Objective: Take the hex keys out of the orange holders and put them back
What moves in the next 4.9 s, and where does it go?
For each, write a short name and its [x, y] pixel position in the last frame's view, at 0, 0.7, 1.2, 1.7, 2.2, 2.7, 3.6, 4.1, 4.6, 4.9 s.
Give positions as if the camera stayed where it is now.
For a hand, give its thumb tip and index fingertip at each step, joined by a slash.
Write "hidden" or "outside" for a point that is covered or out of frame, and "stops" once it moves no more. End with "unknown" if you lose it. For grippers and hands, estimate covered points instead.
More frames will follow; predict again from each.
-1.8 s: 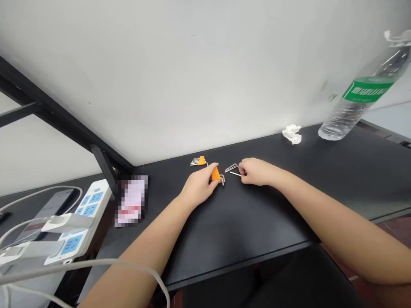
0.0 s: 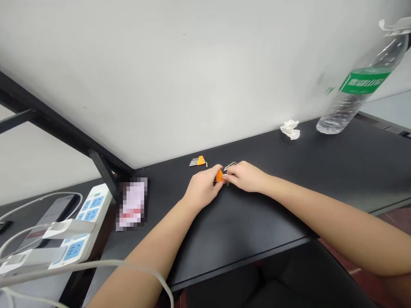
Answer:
orange hex key holder: [219, 176] [215, 175] [216, 175] [217, 174] [217, 174] [219, 175] [212, 170] [214, 171] [216, 172] [217, 174]
left hand: [221, 181]/[223, 170] [217, 179]/[219, 167] [215, 179]/[219, 166] [217, 179]/[221, 165] [218, 179]/[220, 165] [219, 179]/[223, 170] [214, 177]/[214, 159] [215, 179]/[215, 164] stops
right hand: [225, 177]/[234, 183] [235, 166]/[231, 166] [243, 175]/[244, 176] [236, 176]/[234, 178] [231, 172]/[231, 173] [224, 174]/[223, 172] [238, 168]/[237, 170] [235, 179]/[234, 177] [232, 176]/[233, 176] [227, 164]/[233, 166]

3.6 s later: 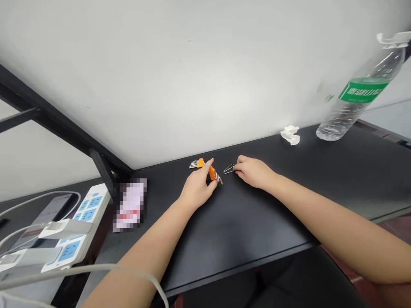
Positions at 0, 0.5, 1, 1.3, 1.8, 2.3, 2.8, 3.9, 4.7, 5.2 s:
orange hex key holder: [212, 173] [214, 174] [216, 175] [218, 177] [221, 179] [217, 181] stops
thin silver hex key: [228, 169] hidden hidden hidden hidden hidden [231, 168] [227, 181] stops
left hand: [214, 180]/[214, 161] [215, 182]/[216, 167] [216, 181]/[218, 168] [217, 183]/[219, 168] [221, 185]/[222, 171] [220, 185]/[222, 174] [223, 193]/[228, 173] [223, 185]/[221, 180] [224, 186]/[223, 184] [222, 186]/[223, 184]
right hand: [238, 171]/[237, 174] [235, 182]/[235, 180] [232, 179]/[233, 179] [228, 167]/[234, 170] [221, 170]/[228, 175] [219, 178]/[226, 180] [236, 171]/[231, 170] [237, 183]/[234, 185] [237, 179]/[236, 185] [236, 183]/[233, 185]

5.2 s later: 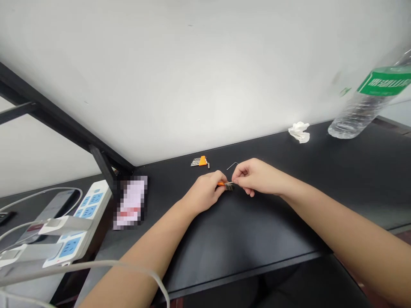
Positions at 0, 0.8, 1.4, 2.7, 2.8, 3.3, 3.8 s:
orange hex key holder: [221, 183] [226, 181] [218, 178] [215, 173] [215, 172] [218, 174] [218, 174]
smallest silver hex key: [232, 165] hidden hidden [235, 169] [238, 173] [224, 172] [225, 171]
left hand: [225, 186]/[225, 184] [229, 188]/[228, 175] [224, 181]/[225, 176] [215, 179]/[219, 166] [214, 179]/[219, 164] [216, 179]/[222, 167] [216, 180]/[222, 167]
right hand: [240, 184]/[237, 186] [225, 179]/[229, 182] [222, 180]/[222, 180] [243, 170]/[243, 174] [245, 175]/[245, 177] [234, 179]/[232, 178] [234, 179]/[232, 178]

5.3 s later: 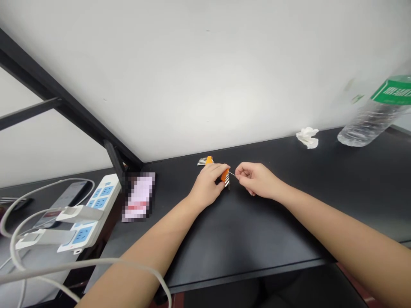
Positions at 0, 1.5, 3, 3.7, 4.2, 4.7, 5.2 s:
left hand: [221, 180]/[231, 169] [225, 182]/[234, 171] [224, 179]/[226, 169] [224, 176]/[230, 166] [229, 184]/[225, 181] [231, 185]/[229, 176] [231, 184]/[229, 175]
right hand: [241, 181]/[240, 180] [233, 169]/[236, 172] [229, 183]/[230, 182] [225, 179]/[227, 178] [233, 184]/[231, 183] [240, 185]/[233, 180] [247, 181]/[246, 179]

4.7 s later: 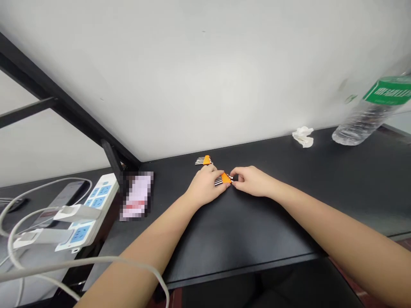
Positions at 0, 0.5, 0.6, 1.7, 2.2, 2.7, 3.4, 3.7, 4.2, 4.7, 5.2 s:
largest silver hex key: [232, 179] [235, 179] [239, 177] [246, 174] [247, 173] [235, 185] [237, 188] stops
large silver hex key: hidden hidden hidden [244, 167] [248, 170] [245, 176] [239, 186] stops
medium-large silver hex key: hidden hidden hidden hidden hidden hidden [244, 167] [242, 169] [241, 180] stops
right hand: [236, 184]/[230, 179] [244, 179]/[242, 178] [250, 176]/[249, 175] [257, 165]/[257, 168] [258, 171]/[252, 170] [238, 177]/[237, 174] [256, 166]/[256, 168] [246, 174]/[243, 167] [247, 181]/[244, 178] [232, 173]/[234, 178] [258, 167]/[252, 164]

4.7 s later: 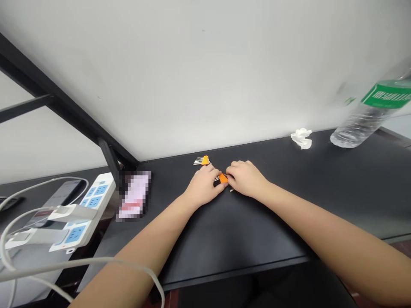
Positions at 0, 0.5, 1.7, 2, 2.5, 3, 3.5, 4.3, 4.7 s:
orange hex key holder: [223, 179] [223, 178] [225, 179] [222, 178] [221, 177] [221, 177] [220, 177] [217, 174] [215, 170]
medium silver hex key: hidden [248, 171] hidden hidden [241, 181] [241, 181] [241, 181] hidden hidden
small silver hex key: hidden hidden hidden [234, 174] [242, 177] hidden hidden hidden hidden
smallest silver hex key: hidden hidden hidden [232, 170] [236, 172] [241, 174] [245, 177] hidden hidden
left hand: [226, 183]/[222, 179] [226, 183]/[223, 177] [227, 184]/[222, 180] [225, 183]/[220, 179] [223, 182]/[218, 178] [223, 182]/[220, 177] [222, 182]/[219, 177] [218, 181]/[217, 169] [219, 176]/[217, 163]
right hand: [230, 174]/[232, 179] [257, 168]/[250, 165] [232, 172]/[232, 177] [241, 168]/[241, 172] [254, 172]/[247, 172] [253, 176]/[249, 180] [253, 174]/[253, 177] [246, 190]/[246, 195] [246, 189]/[247, 192]

